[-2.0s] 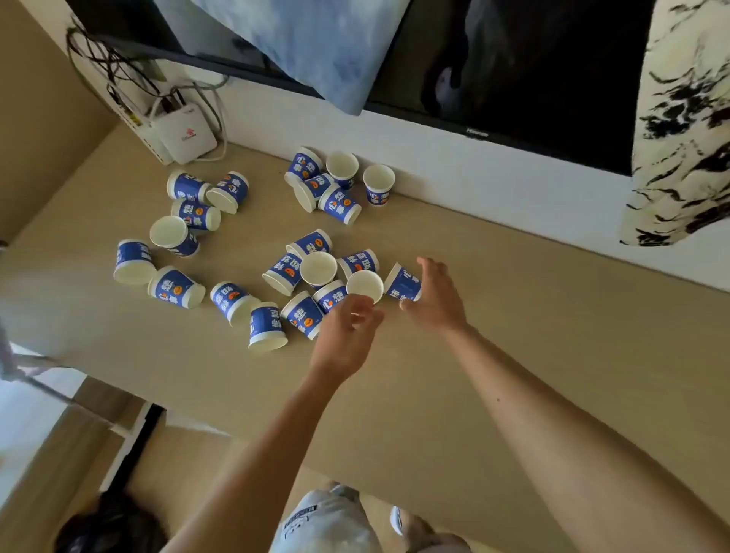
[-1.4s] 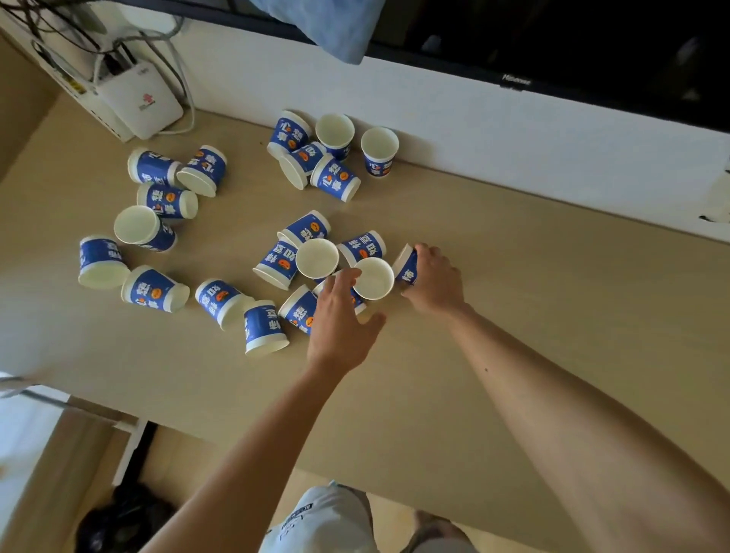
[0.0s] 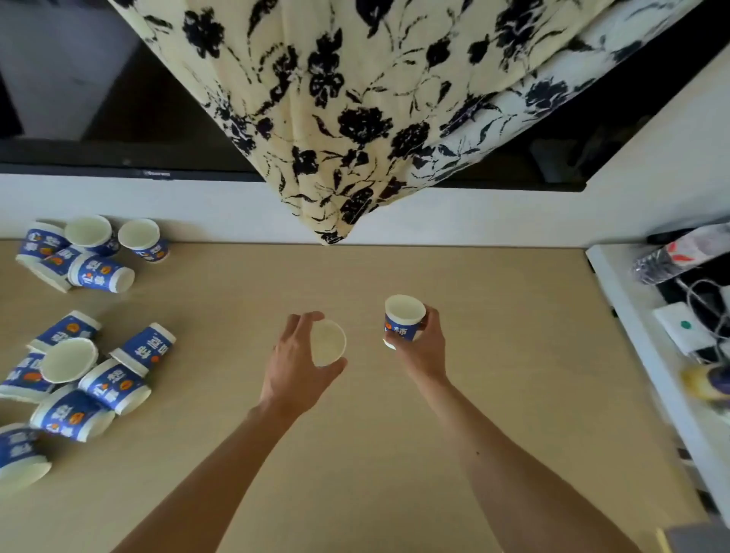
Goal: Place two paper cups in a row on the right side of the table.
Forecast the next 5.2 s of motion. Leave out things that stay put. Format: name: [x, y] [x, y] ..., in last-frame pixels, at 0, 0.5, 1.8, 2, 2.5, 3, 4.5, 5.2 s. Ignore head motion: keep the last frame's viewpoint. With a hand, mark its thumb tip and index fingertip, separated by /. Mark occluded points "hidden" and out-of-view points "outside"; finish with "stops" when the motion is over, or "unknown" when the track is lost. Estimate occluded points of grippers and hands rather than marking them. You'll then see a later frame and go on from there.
blue and white paper cup: [404, 317] [430, 275] [416, 246] stops
blue and white paper cup: [326, 342] [388, 330] [395, 310] [409, 298] [439, 293] [456, 256] [453, 246] [453, 246]
left hand: [345, 359]/[324, 316] [408, 343]/[376, 296] [415, 324]/[386, 277] [427, 314]/[399, 266] [461, 311]/[435, 258] [446, 309]/[415, 272] [401, 318]/[369, 288] [133, 395]/[98, 380]
right hand: [387, 336]/[410, 310] [421, 290]/[438, 269] [430, 290]/[437, 267] [421, 341]/[411, 305] [434, 314]/[442, 286] [444, 267]/[461, 256] [426, 311]/[446, 291] [178, 378]/[163, 338]

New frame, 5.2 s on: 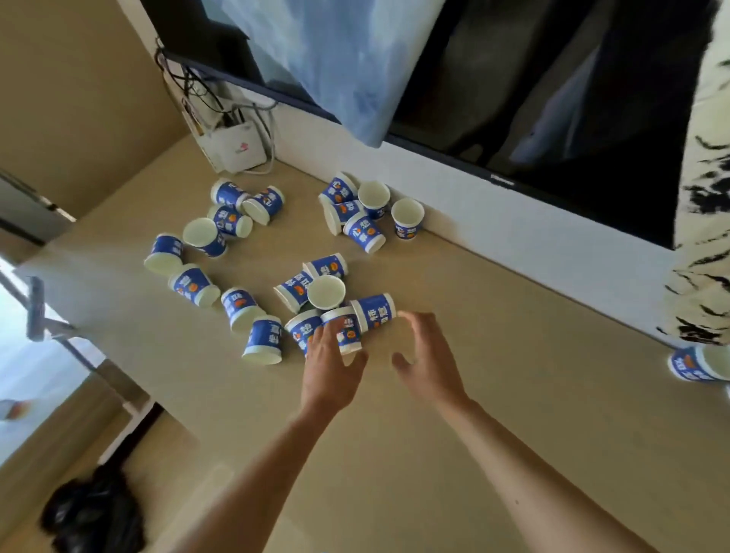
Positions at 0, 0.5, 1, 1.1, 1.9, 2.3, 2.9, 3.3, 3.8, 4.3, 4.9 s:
blue and white paper cup: [373, 311] [371, 319] [401, 354] [414, 366] outside outside outside outside stops
blue and white paper cup: [343, 330] [355, 334] [369, 355] [380, 362] [666, 455] outside outside outside outside outside outside
left hand: [364, 352]/[345, 324] [363, 342]/[337, 305] [379, 368]/[348, 330] [392, 379]/[360, 332] [688, 501]/[680, 440] outside outside outside outside outside outside
right hand: [398, 358]/[401, 316] [370, 327]/[365, 305] [391, 375]/[398, 338] [405, 386]/[414, 348] outside outside outside outside outside outside outside

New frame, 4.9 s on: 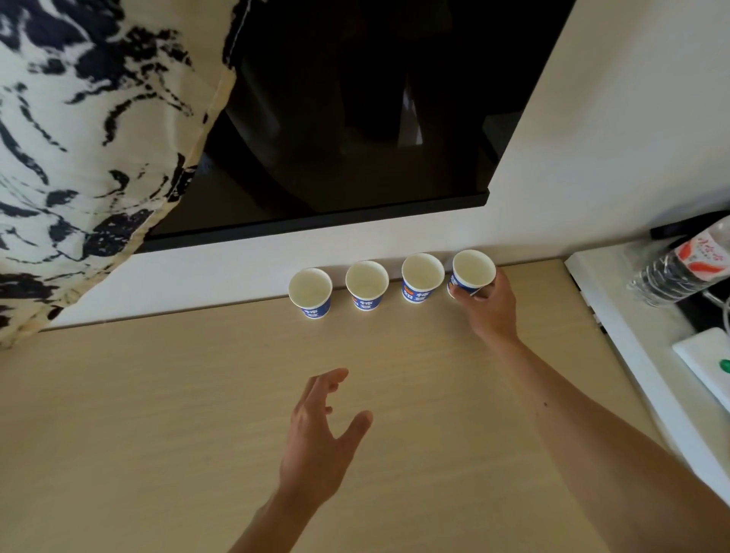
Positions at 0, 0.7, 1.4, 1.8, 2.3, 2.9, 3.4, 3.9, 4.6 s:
blue and white paper cup: outside outside outside outside outside outside [223, 498] [499, 415] [549, 286]
blue and white paper cup: outside outside outside outside outside outside [125, 516] [358, 453] [414, 405]
left hand: [368, 411]/[350, 373] [355, 425]/[337, 384] outside outside outside outside outside/[98, 504] [376, 503]/[344, 436] [439, 440]/[411, 383]
right hand: [452, 288]/[475, 270] [468, 308]/[502, 283] [106, 534]/[132, 474] outside outside outside [197, 516]/[250, 463] [469, 429]/[507, 394] [523, 298]/[551, 281]

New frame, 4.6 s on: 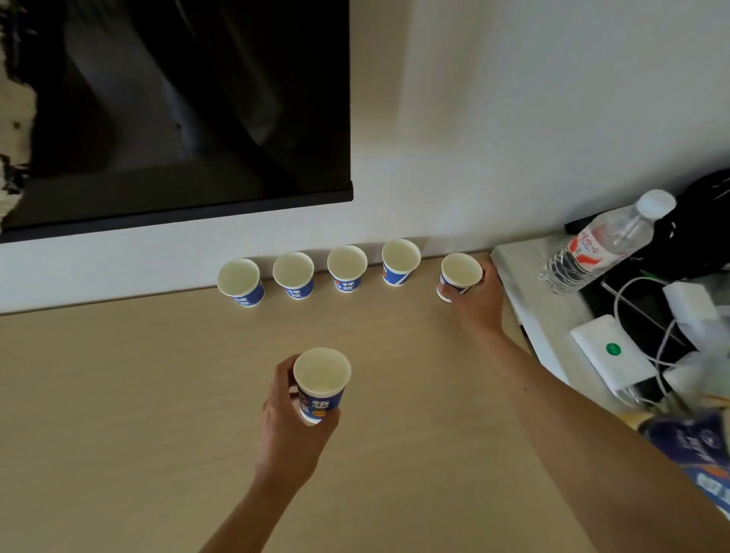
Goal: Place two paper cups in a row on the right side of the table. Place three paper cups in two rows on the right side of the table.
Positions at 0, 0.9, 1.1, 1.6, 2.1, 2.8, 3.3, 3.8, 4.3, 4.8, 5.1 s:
blue and white paper cup: [459, 276] [456, 253] stops
blue and white paper cup: [321, 384] [295, 367] [263, 350] [243, 332] [248, 320] stops
left hand: [336, 414]/[311, 363] [312, 394]/[284, 348] [282, 372]/[249, 335] [263, 347]/[228, 325] [263, 333]/[231, 312] [183, 414]/[142, 383] outside outside outside outside outside
right hand: [439, 287]/[466, 272] [437, 277]/[473, 251] [425, 314]/[460, 294] [313, 366]/[329, 330] [309, 365]/[325, 332] [238, 406]/[257, 364] outside outside outside outside outside

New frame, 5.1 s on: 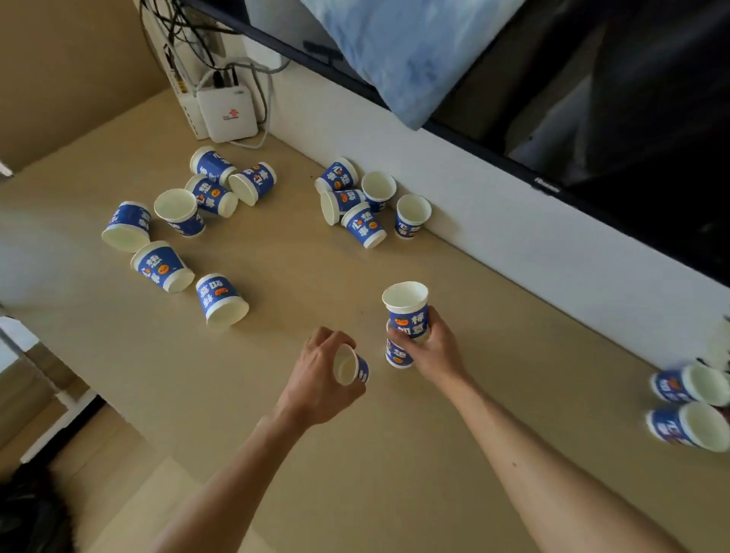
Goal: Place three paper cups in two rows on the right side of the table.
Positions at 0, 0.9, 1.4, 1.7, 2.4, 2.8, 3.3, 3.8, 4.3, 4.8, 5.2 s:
blue and white paper cup: [350, 366] [521, 407] [700, 505] [714, 514] [710, 512] [727, 526] outside outside outside outside outside
blue and white paper cup: [407, 309] [621, 423] outside outside outside stops
left hand: [361, 385]/[354, 347] [550, 444]/[541, 386] outside/[723, 483] outside outside/[728, 487] outside outside outside outside outside [655, 529]/[633, 481]
right hand: [388, 331]/[404, 316] [582, 438]/[589, 417] outside outside [715, 466]/outside [729, 520]/outside outside outside outside outside outside/[713, 543]

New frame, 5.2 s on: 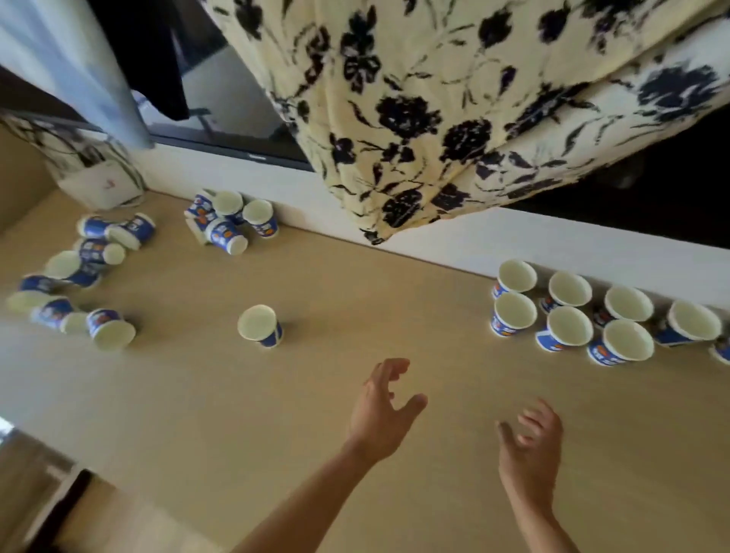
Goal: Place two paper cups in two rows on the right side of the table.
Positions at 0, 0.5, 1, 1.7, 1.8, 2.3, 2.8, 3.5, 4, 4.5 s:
blue and white paper cup: [260, 326] [260, 326] [261, 326] [297, 338] [341, 351] [597, 423] [706, 389] [691, 362] stops
blue and white paper cup: [109, 328] [109, 328] [110, 333] [242, 322] [291, 328] [511, 380] [607, 418] [615, 421] [629, 422] [714, 444]
left hand: [423, 393]/[410, 362] [170, 348]/[163, 324] [94, 347]/[123, 309] [246, 344]/[240, 303] [294, 354]/[289, 312] [518, 415]/[515, 365] [619, 454]/[613, 400] [630, 457]/[621, 401] [644, 459]/[640, 403] outside
right hand: [500, 429]/[531, 404] [282, 375]/[305, 334] [261, 357]/[274, 315] [282, 358]/[304, 333] [322, 369]/[345, 347] [556, 429]/[597, 416] [669, 398]/[708, 388] [657, 372]/[694, 361] [672, 406]/[722, 389] [695, 478]/[718, 435]

